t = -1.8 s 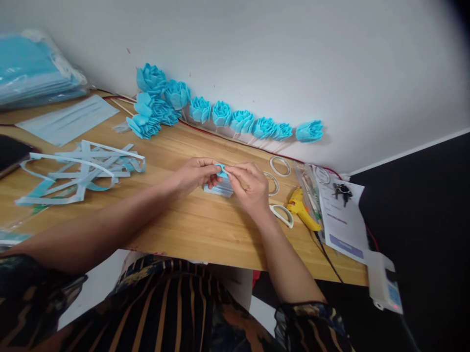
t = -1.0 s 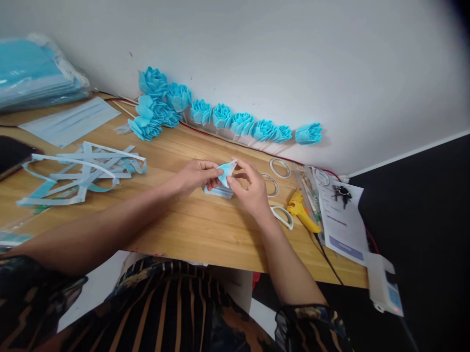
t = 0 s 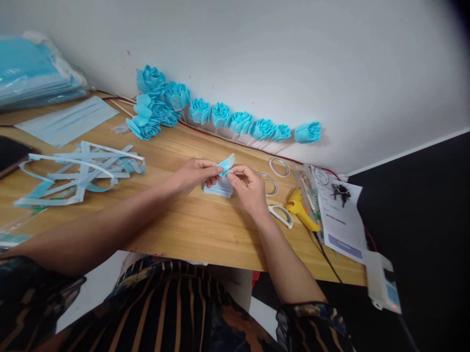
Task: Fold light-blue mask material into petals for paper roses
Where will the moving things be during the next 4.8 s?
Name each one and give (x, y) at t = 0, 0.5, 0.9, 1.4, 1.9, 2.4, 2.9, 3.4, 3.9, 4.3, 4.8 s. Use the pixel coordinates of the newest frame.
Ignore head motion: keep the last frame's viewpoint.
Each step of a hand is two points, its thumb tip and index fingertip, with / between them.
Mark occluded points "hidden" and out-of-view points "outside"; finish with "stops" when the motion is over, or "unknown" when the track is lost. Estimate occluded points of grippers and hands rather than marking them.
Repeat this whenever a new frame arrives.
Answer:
folded light-blue petal: (226, 165) (227, 169) (226, 171) (223, 176) (221, 172) (220, 167) (222, 173) (229, 166) (229, 173) (231, 174) (231, 168)
right hand: (228, 174)/(228, 175) (227, 176)/(230, 161) (228, 175)/(227, 167) (233, 174)/(224, 173) (233, 175)/(220, 171) (234, 174)/(221, 165) (231, 175)/(230, 155) (232, 174)/(230, 156) (232, 173)/(229, 159) (238, 168)/(232, 159) (233, 171)/(232, 155)

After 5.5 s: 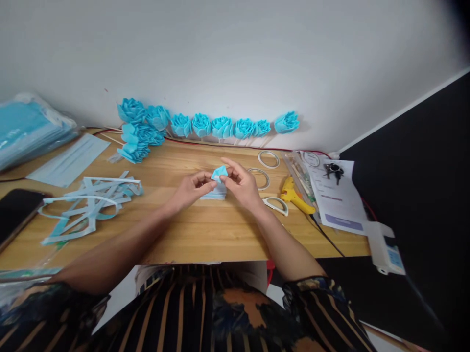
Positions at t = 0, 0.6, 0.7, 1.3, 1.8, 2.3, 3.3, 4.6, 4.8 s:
left hand: (218, 184)/(215, 185) (214, 181)/(206, 186) (212, 179)/(205, 185) (212, 180)/(205, 187) stops
right hand: (220, 178)/(219, 159) (263, 152)/(257, 142) (265, 160)/(259, 152) (250, 196)/(246, 193) (251, 194)/(247, 194) (255, 192)/(248, 186) (247, 190)/(244, 191) (215, 169)/(213, 157) (223, 167)/(218, 161)

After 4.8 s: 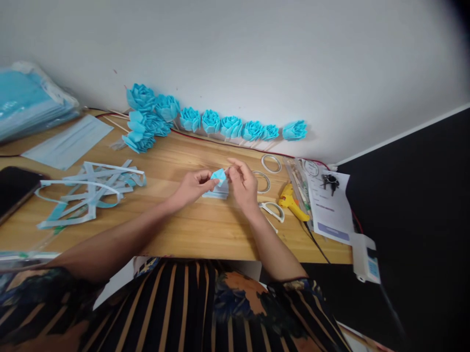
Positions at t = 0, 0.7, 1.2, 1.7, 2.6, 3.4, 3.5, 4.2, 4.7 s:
left hand: (219, 181)/(211, 189) (218, 182)/(210, 189) (218, 181)/(210, 188) (218, 179)/(211, 187) (217, 179)/(210, 188) (219, 181)/(213, 188) (218, 180)/(214, 185) (219, 180)/(213, 185) (215, 174)/(212, 179)
right hand: (230, 169)/(226, 161) (232, 176)/(227, 173) (229, 177)/(222, 173) (226, 178)/(219, 174) (226, 174)/(223, 163) (224, 175)/(225, 163) (228, 173)/(228, 163) (231, 170)/(227, 161) (219, 179)/(219, 164)

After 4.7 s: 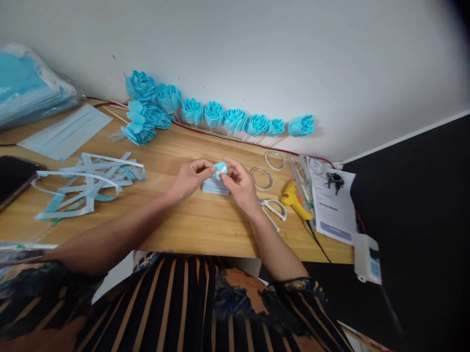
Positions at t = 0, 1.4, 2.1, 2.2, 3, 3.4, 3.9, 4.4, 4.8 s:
folded light-blue petal: (220, 168) (224, 184) (220, 168) (220, 169) (222, 179) (227, 177) (223, 167) stops
left hand: (218, 169)/(213, 174) (225, 189)/(217, 193) (221, 175)/(213, 180) (221, 176)/(214, 180) (224, 183)/(211, 189) (224, 183)/(219, 187) (218, 171)/(214, 175) (219, 171)/(215, 173) (220, 175)/(216, 178)

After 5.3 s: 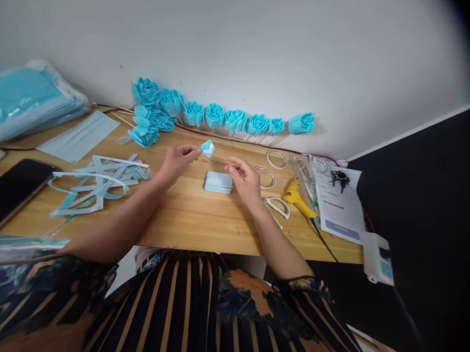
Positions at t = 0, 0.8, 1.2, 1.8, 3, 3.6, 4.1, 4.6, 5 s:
folded light-blue petal: (208, 149) (194, 149) stops
blue and white mask rectangle: hidden hidden (214, 180) (220, 169) (228, 157) (249, 146) (226, 164) (199, 147) (197, 145)
light-blue mask rectangle: hidden hidden hidden hidden (221, 175) (221, 176) (218, 185) (219, 173) (221, 165)
left hand: (202, 152)/(200, 157) (187, 148)/(189, 147) (189, 150)/(193, 145) (214, 157)/(219, 161) (218, 165)/(208, 175) (210, 172)/(221, 171) (216, 157)/(224, 171) (195, 147)/(200, 146) (194, 145)/(198, 145)
right hand: (230, 168)/(227, 158) (218, 189)/(216, 184) (220, 185)/(219, 188) (231, 168)/(229, 171) (240, 160)/(238, 172) (258, 153)/(254, 150) (238, 170)/(231, 166) (234, 177)/(224, 169) (231, 166)/(227, 167)

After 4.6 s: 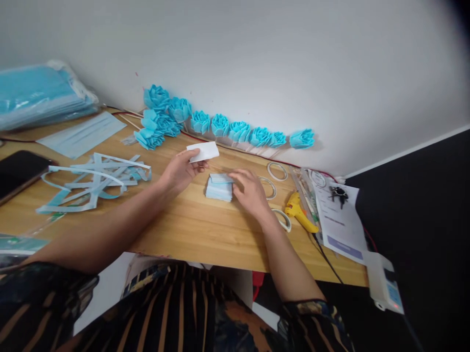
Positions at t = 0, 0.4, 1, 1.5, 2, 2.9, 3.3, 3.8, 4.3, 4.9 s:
blue and white mask rectangle: (203, 152) (202, 150) (203, 149) (217, 161) (221, 167) (225, 171) (225, 171) (227, 174) (227, 173) (223, 164)
light-blue mask rectangle: (221, 180) (224, 172) (215, 186) (219, 191) stops
left hand: (200, 151)/(204, 151) (199, 149)/(202, 150) (199, 149)/(200, 149) (214, 160)/(218, 160) (221, 167)/(225, 167) (224, 173)/(226, 162) (227, 179)/(226, 159) (225, 180)/(226, 164) (224, 174)/(222, 182) (221, 166)/(219, 173)
right hand: (235, 184)/(226, 176) (233, 173)/(229, 174) (223, 191)/(221, 193) (239, 176)/(240, 159) (231, 176)/(227, 176) (236, 176)/(237, 179) (235, 176)/(237, 180) (228, 181)/(235, 161) (230, 181)/(235, 163) (233, 181)/(237, 168)

